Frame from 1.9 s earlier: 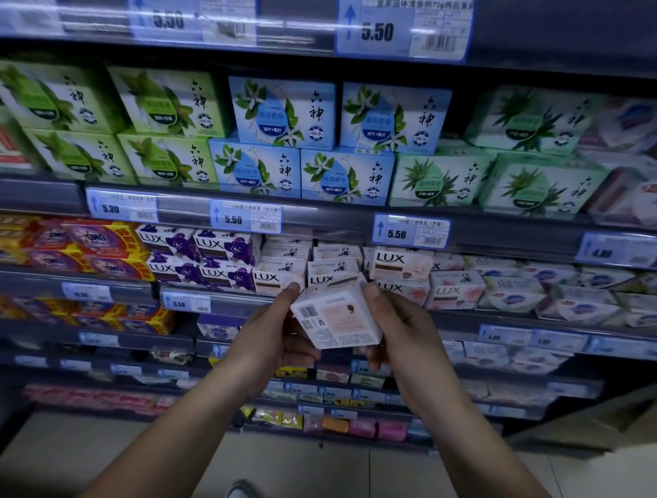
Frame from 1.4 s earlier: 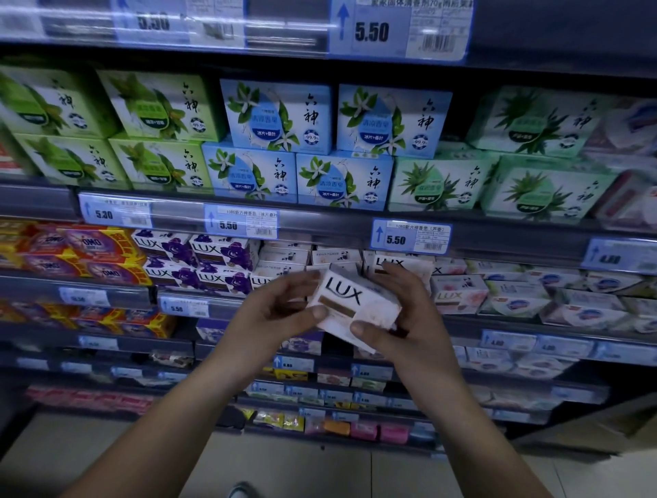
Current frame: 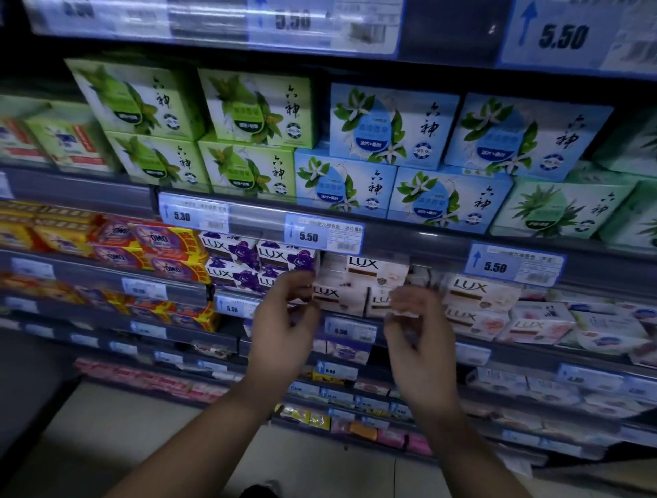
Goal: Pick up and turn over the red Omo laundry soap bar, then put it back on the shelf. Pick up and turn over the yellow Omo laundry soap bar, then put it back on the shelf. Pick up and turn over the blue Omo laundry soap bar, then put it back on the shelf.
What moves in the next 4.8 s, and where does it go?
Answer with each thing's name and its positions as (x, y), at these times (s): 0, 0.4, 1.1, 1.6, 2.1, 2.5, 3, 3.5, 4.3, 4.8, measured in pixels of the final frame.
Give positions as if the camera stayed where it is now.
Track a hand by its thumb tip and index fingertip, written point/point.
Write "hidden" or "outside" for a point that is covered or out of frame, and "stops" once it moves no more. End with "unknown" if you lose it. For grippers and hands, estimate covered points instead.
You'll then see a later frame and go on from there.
purple and white LUX soap box: (286, 258) (284, 261) (242, 285) (227, 296) (212, 303) (219, 282) (238, 274) (282, 266) (290, 259) (290, 259)
purple and white LUX soap box: (229, 247) (229, 247) (229, 247) (229, 247) (229, 247) (229, 247) (229, 247) (229, 247) (229, 247) (214, 270)
left hand: (310, 300)/(310, 273) (273, 287)/(260, 247) (202, 283)/(216, 251) (186, 298)/(203, 271) (198, 294)/(223, 278) (191, 278)/(213, 259) (201, 288)/(211, 251) (254, 284)/(255, 247) (205, 281)/(194, 241) (185, 276)/(171, 265)
right hand: (386, 317)/(391, 294) (295, 285)/(304, 248) (259, 300)/(279, 280) (265, 292)/(264, 295) (178, 311)/(240, 265) (223, 297)/(252, 250) (262, 299)/(271, 266) (300, 294)/(308, 262) (219, 297)/(223, 264) (218, 292)/(231, 257)

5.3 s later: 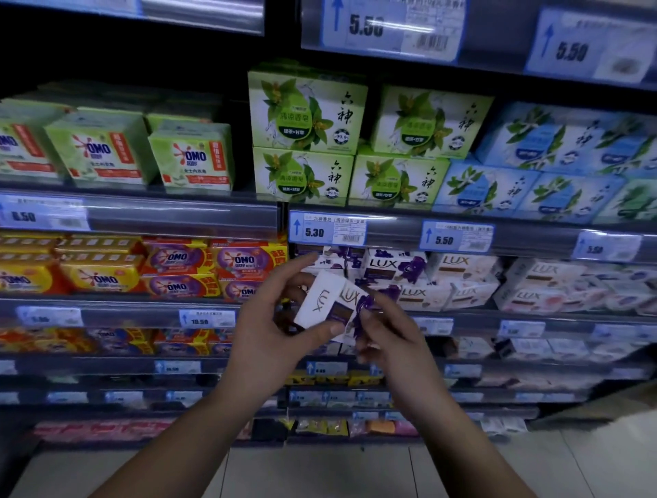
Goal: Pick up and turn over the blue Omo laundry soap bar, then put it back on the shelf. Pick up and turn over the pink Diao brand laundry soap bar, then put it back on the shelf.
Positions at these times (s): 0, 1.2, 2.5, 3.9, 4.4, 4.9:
purple and white LUX soap box: (335, 306) (334, 296) (328, 266) stops
red Omo laundry soap pack: (247, 270) (247, 270) (247, 270) (256, 295) (268, 345) (257, 353)
left hand: (339, 318)/(316, 257) (307, 291)/(324, 267) (310, 303)/(300, 258) (224, 288)/(213, 271) (239, 377)/(193, 310) (226, 398)/(208, 321)
right hand: (360, 311)/(356, 286) (338, 318)/(364, 274) (349, 300)/(358, 268) (276, 313)/(283, 289) (306, 335)/(298, 305) (282, 372)/(286, 299)

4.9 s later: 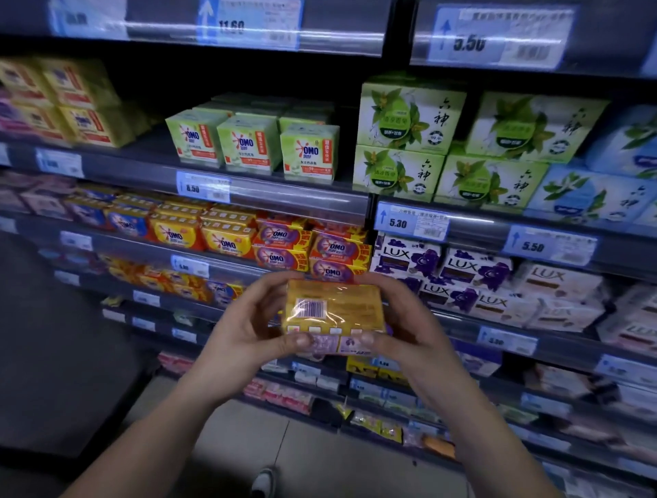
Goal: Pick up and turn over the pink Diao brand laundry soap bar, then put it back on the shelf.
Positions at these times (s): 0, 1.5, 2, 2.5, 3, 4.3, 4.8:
red Omo laundry soap pack: (334, 316) (277, 261) (310, 247) (333, 253) (325, 249) stops
red Omo laundry soap pack: (280, 245) (280, 245) (280, 245) (280, 245) (280, 245) (259, 248) (243, 252)
left hand: (308, 340)/(302, 281) (269, 268)/(251, 243) (292, 255)/(286, 234) (313, 261)/(315, 227) (256, 273)/(256, 245) (231, 238)/(232, 233) (219, 265)/(217, 229)
right hand: (353, 331)/(364, 277) (328, 274)/(320, 266) (334, 269)/(351, 245) (335, 277)/(364, 244) (286, 289)/(306, 262) (263, 269)/(281, 245) (248, 265)/(271, 241)

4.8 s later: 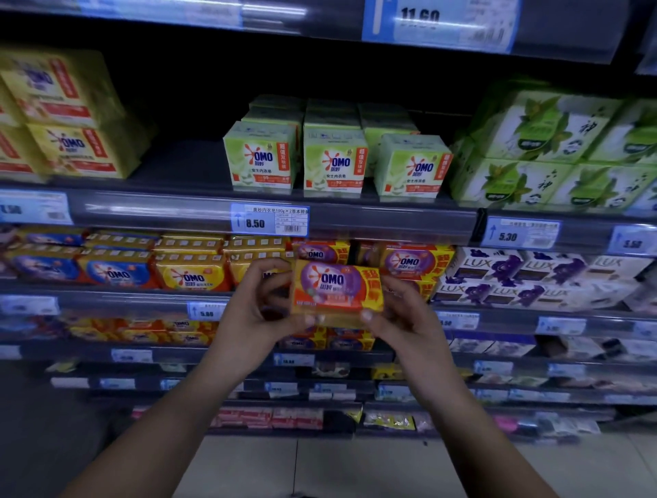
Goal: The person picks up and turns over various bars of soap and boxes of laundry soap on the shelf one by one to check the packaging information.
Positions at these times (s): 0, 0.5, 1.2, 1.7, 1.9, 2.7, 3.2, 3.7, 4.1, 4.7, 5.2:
red Omo laundry soap pack: (337, 293) (335, 303) (361, 324) (354, 327) (351, 327) (344, 314) (338, 306) (330, 284) (331, 268) stops
left hand: (314, 314)/(294, 270) (308, 300)/(302, 281) (329, 342)/(317, 275) (333, 360)/(317, 297) (330, 349)/(314, 279) (338, 334)/(309, 265) (307, 313)/(293, 284) (307, 292)/(294, 264) (319, 307)/(307, 263) (245, 309)/(220, 267) (231, 296)/(218, 269)
right hand: (363, 311)/(377, 276) (369, 319)/(374, 289) (388, 310)/(377, 298) (391, 305)/(371, 292) (382, 324)/(380, 293) (382, 301)/(359, 298) (375, 310)/(375, 293) (351, 305)/(358, 280) (345, 304)/(364, 272) (270, 312)/(274, 282) (281, 300)/(292, 264)

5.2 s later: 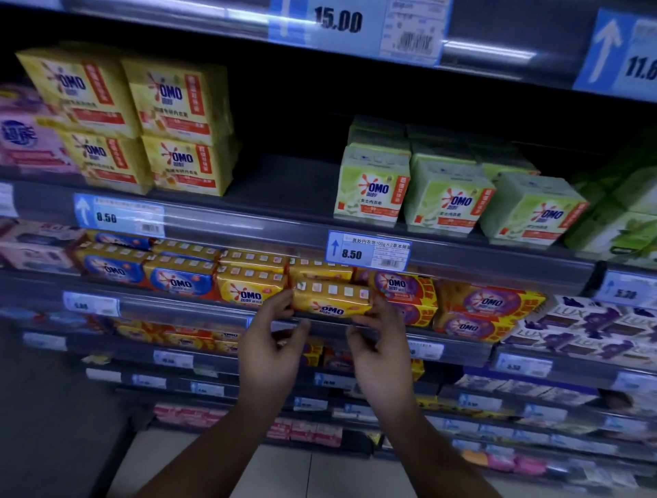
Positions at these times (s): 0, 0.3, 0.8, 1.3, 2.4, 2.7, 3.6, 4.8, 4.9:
yellow Omo laundry soap bar: (332, 300) (349, 324) (363, 353) (363, 354) (343, 302) (335, 295) (330, 292) stops
yellow Omo laundry soap bar: (249, 286) (249, 286) (249, 286) (249, 286) (249, 286) (249, 286) (258, 287) (254, 299) (254, 311)
left hand: (302, 320)/(290, 291) (316, 319)/(308, 300) (300, 342)/(302, 349) (300, 354)/(303, 358) (307, 316)/(305, 290) (304, 315)/(301, 279) (228, 312)/(222, 281) (176, 296)/(174, 296) (185, 297)/(181, 297)
right hand: (350, 328)/(366, 292) (385, 325)/(388, 317) (417, 344)/(418, 351) (415, 360)/(414, 366) (371, 326)/(380, 290) (348, 339)/(364, 301) (264, 320)/(284, 283) (300, 310)/(295, 306) (294, 310)/(289, 307)

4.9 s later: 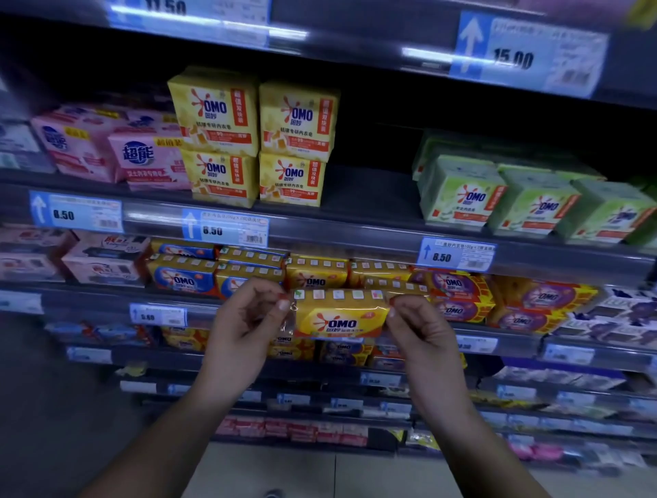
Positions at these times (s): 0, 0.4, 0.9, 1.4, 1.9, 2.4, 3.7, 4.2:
yellow Omo laundry soap bar: (340, 314) (333, 311) (330, 310) (335, 304) (323, 290) stops
blue Omo laundry soap bar: (248, 280) (248, 280) (248, 280) (248, 280) (248, 280) (248, 280) (266, 340) (269, 392)
left hand: (284, 304)/(287, 303) (284, 302)/(295, 304) (295, 321)/(303, 309) (316, 315)/(285, 277) (294, 315)/(293, 281) (251, 317)/(252, 291) (232, 343)/(217, 318) (214, 382)/(230, 392)
right hand: (389, 311)/(386, 309) (380, 306)/(371, 308) (341, 318)/(360, 302) (361, 319)/(360, 312) (348, 315)/(355, 284) (309, 323)/(308, 305) (300, 344)/(305, 310) (336, 388)/(320, 370)

